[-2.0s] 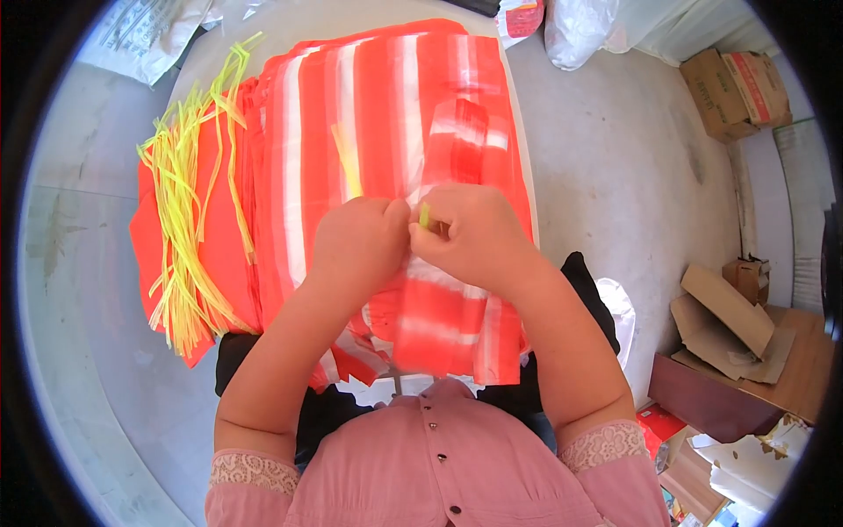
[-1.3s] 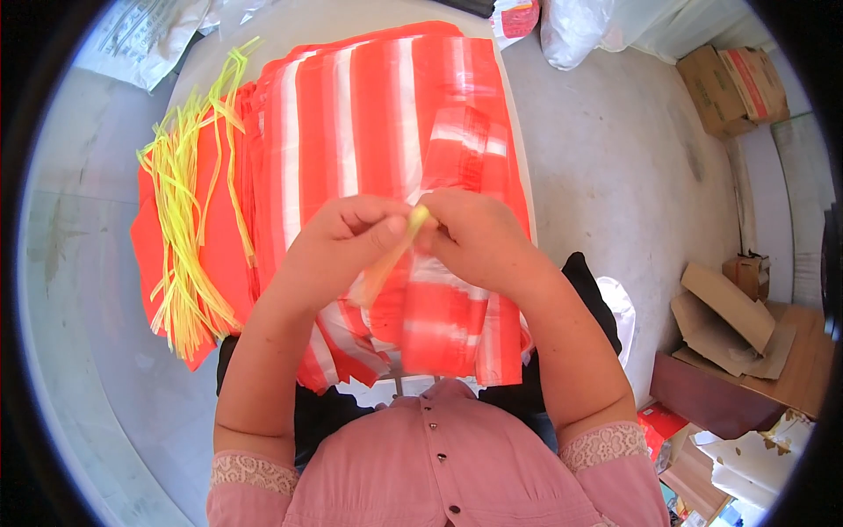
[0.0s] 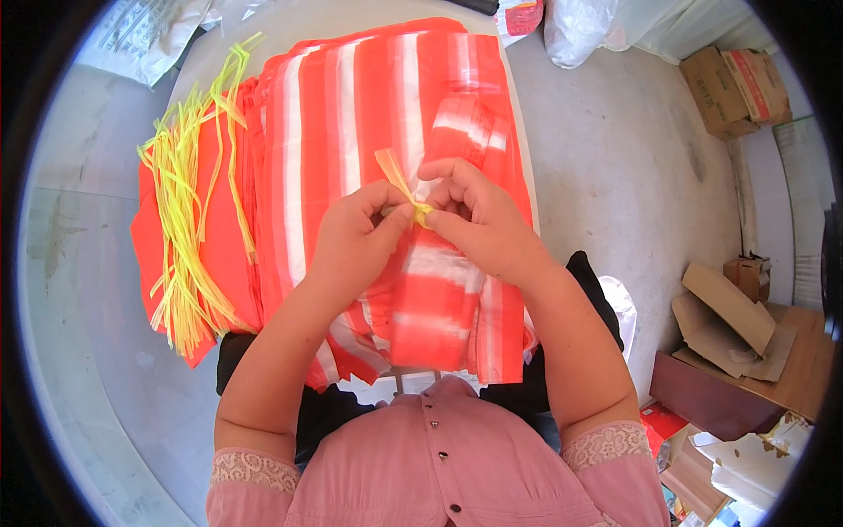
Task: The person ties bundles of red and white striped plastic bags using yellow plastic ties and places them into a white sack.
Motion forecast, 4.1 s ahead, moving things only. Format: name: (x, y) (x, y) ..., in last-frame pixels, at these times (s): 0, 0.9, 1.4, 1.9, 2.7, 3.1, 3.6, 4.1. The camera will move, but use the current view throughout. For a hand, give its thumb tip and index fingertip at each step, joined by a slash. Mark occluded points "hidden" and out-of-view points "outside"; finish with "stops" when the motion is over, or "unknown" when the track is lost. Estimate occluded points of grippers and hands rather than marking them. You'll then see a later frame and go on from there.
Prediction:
rolled bundle of red and white striped bags: (445, 244) (445, 244) (451, 233) (464, 207) (456, 221) (462, 225) stops
yellow plastic tie: (419, 209) (423, 218) (431, 221) (478, 185) (453, 203) (465, 211) (464, 216) (456, 216)
left hand: (406, 211)/(406, 215) (380, 206)/(375, 193) (425, 245)/(405, 179) (459, 271)/(443, 173) (441, 243)/(432, 206) (446, 249)/(436, 212) (438, 252)/(437, 216) (437, 253)/(435, 217)
right hand: (426, 215)/(417, 185) (469, 237)/(451, 210) (487, 210)/(494, 161) (496, 173)/(514, 131) (494, 183)/(498, 140) (535, 155)/(555, 106) (513, 159)/(517, 129) (490, 188)/(475, 186)

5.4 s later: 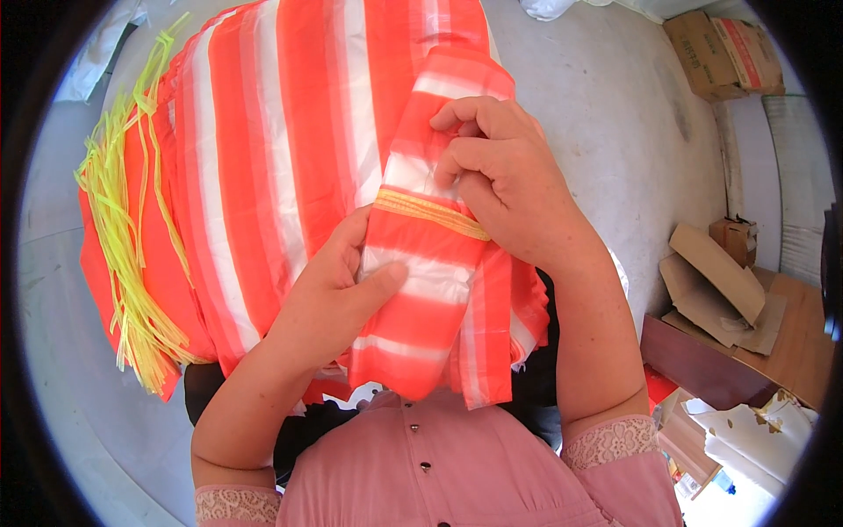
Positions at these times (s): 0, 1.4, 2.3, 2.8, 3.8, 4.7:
rolled bundle of red and white striped bags: (429, 224) (443, 229) (611, 328) (558, 316) (539, 305) (547, 308)
yellow plastic tie: (429, 212) (450, 180) (613, 327) (562, 314) (545, 307) hidden
left hand: (411, 263)/(398, 208) (424, 258)/(405, 191) (350, 247)/(372, 182) (330, 241)/(346, 177) (341, 248)/(339, 176) (344, 250)/(339, 174)
right hand: (477, 175)/(451, 173) (468, 219)/(485, 127) (615, 334)/(636, 298) (558, 334)/(578, 309) (546, 327)/(554, 314) (547, 304)/(562, 286)

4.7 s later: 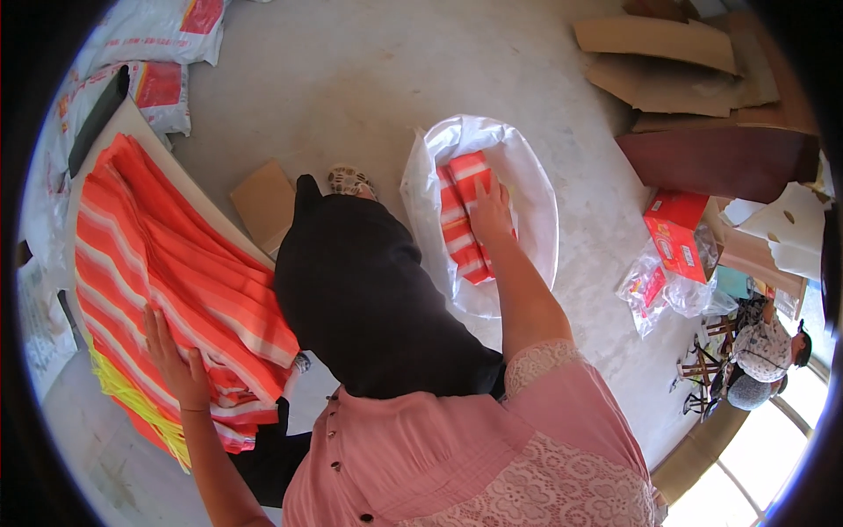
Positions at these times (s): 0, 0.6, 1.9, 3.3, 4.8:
rolled bundle of red and white striped bags: (479, 211) (478, 178) hidden hidden hidden
folded batch of red and white striped bags: (178, 257) (178, 257) (178, 257) (161, 258) (171, 259)
left hand: (190, 341)/(158, 308) (207, 339)/(168, 305) (152, 338)/(128, 322) (130, 405)/(132, 379) (144, 387)/(147, 351)
right hand: (475, 208)/(478, 180) (477, 230)/(476, 211) (201, 362)/(164, 348) (136, 300)/(134, 305) (161, 362)/(156, 334)

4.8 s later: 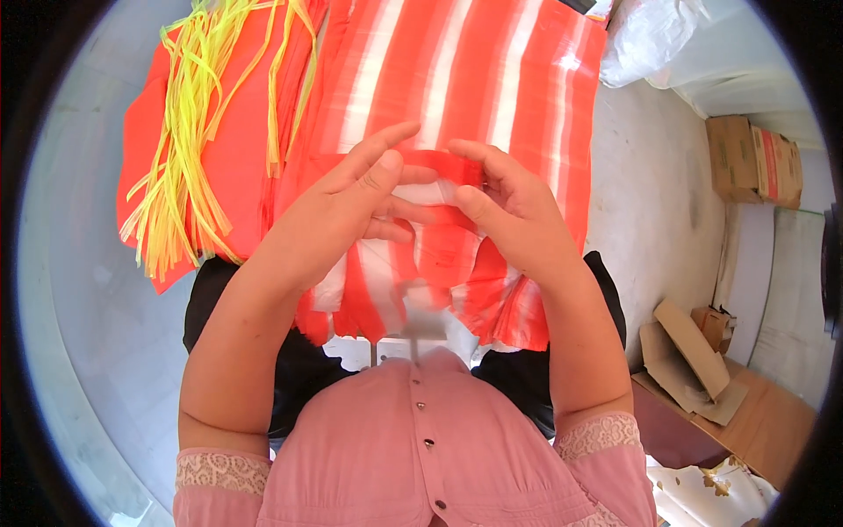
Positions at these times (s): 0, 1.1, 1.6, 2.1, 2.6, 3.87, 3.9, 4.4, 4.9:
folded batch of red and white striped bags: (448, 112) (450, 130) (456, 134) (473, 130) (481, 127) (454, 121) (453, 121) (458, 125) (459, 126)
left hand: (393, 152)/(413, 134) (409, 226)/(465, 194) (407, 244)/(467, 194) (419, 192)/(427, 188) (411, 175)/(419, 188) (420, 260)/(452, 233) (420, 261)/(451, 234) (420, 259)/(448, 232) (434, 239)/(456, 218)
right hand: (457, 188)/(451, 153) (500, 228)/(480, 203) (484, 229)/(470, 217) (582, 159)/(566, 154) (597, 186)/(575, 160) (499, 179)/(501, 134) (495, 182)/(498, 136) (467, 206)/(458, 147) (470, 199)/(452, 152)

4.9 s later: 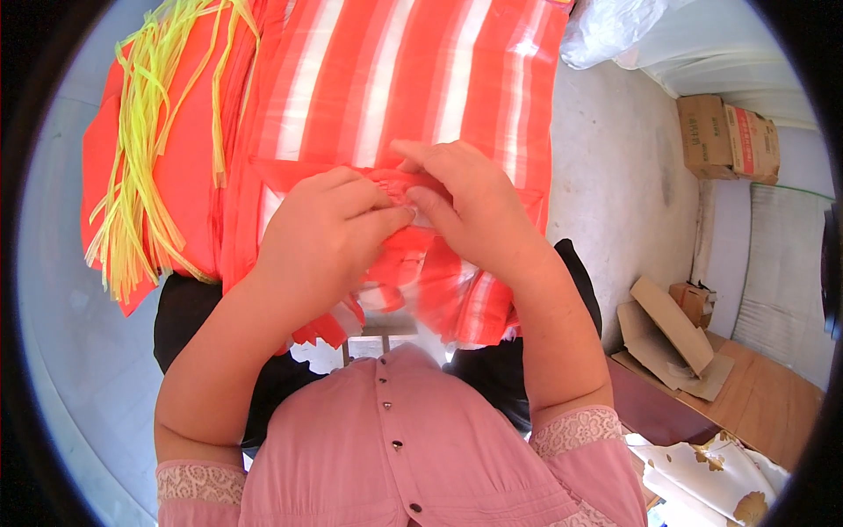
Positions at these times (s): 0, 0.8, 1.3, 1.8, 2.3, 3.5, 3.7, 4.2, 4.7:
folded batch of red and white striped bags: (404, 116) (408, 118) (407, 110) (409, 112) (404, 136) (401, 132) (402, 131) (405, 144) (408, 142)
left hand: (383, 238)/(404, 215) (382, 196)/(385, 178) (359, 205)/(384, 172) (312, 199)/(320, 170) (293, 168)/(280, 165) (258, 200)/(277, 154) (248, 192)/(271, 156) (251, 120)/(253, 129) (261, 106)/(254, 119)
right hand: (420, 192)/(397, 144) (419, 233)/(407, 195) (431, 210)/(421, 175) (453, 210)/(444, 199) (451, 163)/(457, 165) (527, 219)/(505, 178) (538, 213)/(516, 177) (536, 172)/(531, 172) (526, 174)/(514, 155)

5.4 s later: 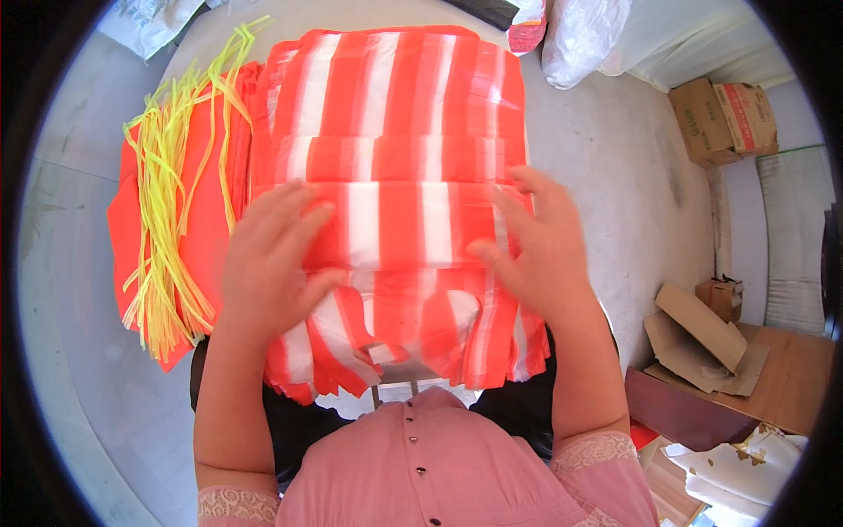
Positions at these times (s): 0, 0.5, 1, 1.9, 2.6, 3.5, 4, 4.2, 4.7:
folded batch of red and white striped bags: (395, 213) (395, 210) (393, 205) (409, 183) (425, 219) (435, 222) (430, 232) (424, 244) (436, 239)
yellow plastic tie: (225, 145) (225, 145) (225, 145) (225, 145) (225, 145) (227, 167) (257, 182) (278, 187) (304, 197)
left hand: (328, 253)/(310, 199) (293, 252)/(313, 194) (257, 201)/(249, 183) (313, 206)/(324, 175) (401, 301)/(405, 232) (238, 209)/(228, 215) (405, 267)/(414, 254) (426, 294)/(429, 283) (426, 270)/(398, 203)
right hand: (488, 240)/(497, 188) (477, 257)/(451, 195) (517, 195)/(519, 170) (510, 194)/(500, 162) (423, 219)/(426, 166) (444, 215)/(443, 168) (452, 203)/(449, 154) (443, 227)/(437, 168) (473, 236)/(477, 187)

